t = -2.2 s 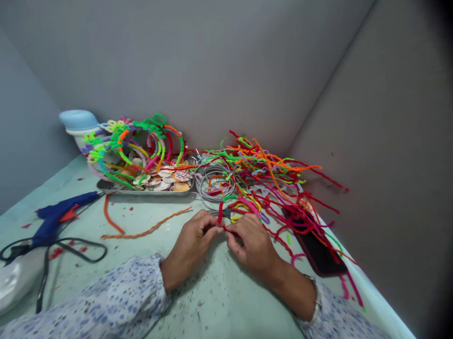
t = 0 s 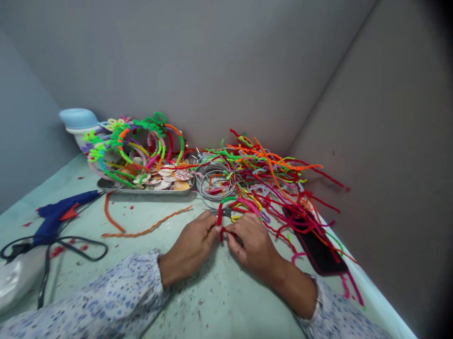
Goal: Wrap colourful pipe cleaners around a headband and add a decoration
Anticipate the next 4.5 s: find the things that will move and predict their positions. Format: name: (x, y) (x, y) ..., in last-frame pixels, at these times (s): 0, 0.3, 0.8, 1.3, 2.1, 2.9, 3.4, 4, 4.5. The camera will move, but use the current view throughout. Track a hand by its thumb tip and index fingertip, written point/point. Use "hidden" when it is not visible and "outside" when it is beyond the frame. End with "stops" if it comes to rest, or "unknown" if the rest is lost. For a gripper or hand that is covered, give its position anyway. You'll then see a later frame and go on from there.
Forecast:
left hand: (220, 225)/(221, 236) (220, 226)/(220, 237) (221, 226)/(221, 238) (222, 227)/(219, 237) (220, 231)/(220, 231) (221, 228)/(217, 234) (222, 227)/(215, 233) (221, 226)/(215, 235) (216, 230)/(211, 235)

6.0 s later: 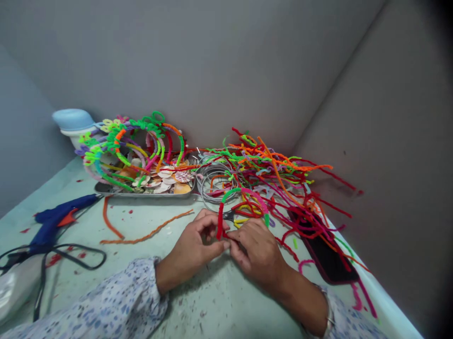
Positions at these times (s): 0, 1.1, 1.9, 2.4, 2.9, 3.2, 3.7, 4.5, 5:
headband wrapped in red, green and pink pipe cleaners: (244, 191) (247, 196) (245, 197) (242, 197) (241, 197) (242, 195) (242, 200) stops
left hand: (230, 240)/(227, 232) (221, 234)/(227, 237) (225, 235)/(217, 244) (229, 239)/(217, 245) unknown

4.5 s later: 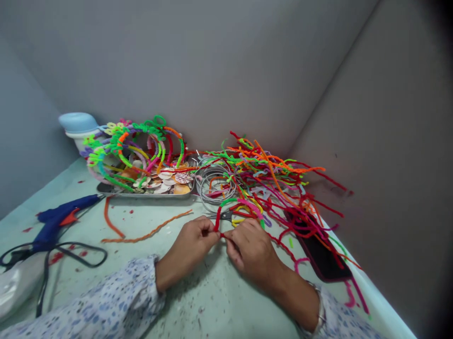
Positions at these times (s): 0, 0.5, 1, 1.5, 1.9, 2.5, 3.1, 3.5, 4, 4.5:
headband wrapped in red, green and pink pipe cleaners: (239, 201) (242, 199) (242, 203) (243, 200) (242, 202) (239, 205) (234, 187) (234, 183) (230, 185) (231, 181)
left hand: (217, 235)/(210, 242) (221, 231)/(215, 238) (219, 232)/(226, 231) (222, 233)/(217, 239) (227, 234)/(219, 237) (224, 230)/(219, 238) (217, 220)/(214, 228) (225, 228)/(223, 220) (222, 226)/(220, 237) (217, 216)/(227, 223)
right hand: (231, 237)/(229, 246) (232, 236)/(229, 242) (235, 234)/(230, 237) (233, 236)/(230, 240) (234, 234)/(230, 237) (232, 235)/(231, 228) (248, 216)/(244, 228) (251, 209)/(247, 215) stops

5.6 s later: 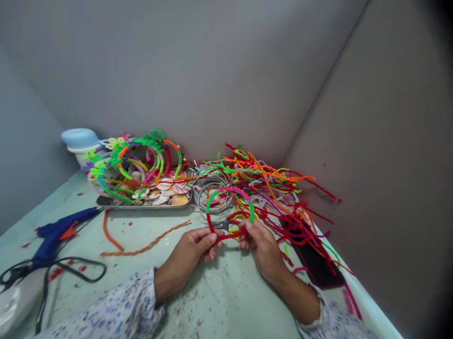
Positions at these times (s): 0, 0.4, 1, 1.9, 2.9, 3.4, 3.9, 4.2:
headband wrapped in red, green and pink pipe cleaners: (230, 189) (229, 188) (232, 189) (227, 189) (225, 192) (224, 190) (227, 190) (220, 200)
left hand: (220, 235)/(225, 236) (220, 234)/(225, 234) (220, 234)/(225, 235) (228, 244)/(223, 254) (210, 223)/(211, 227) (210, 223)/(210, 219) (212, 227)/(210, 217) (200, 217)/(204, 221)
right hand: (246, 223)/(240, 227) (239, 227)/(238, 224) (243, 228)/(242, 229) (242, 226)/(238, 228) (242, 226)/(238, 231) (239, 232)/(237, 229) (243, 223)/(240, 227) (238, 232)/(237, 237)

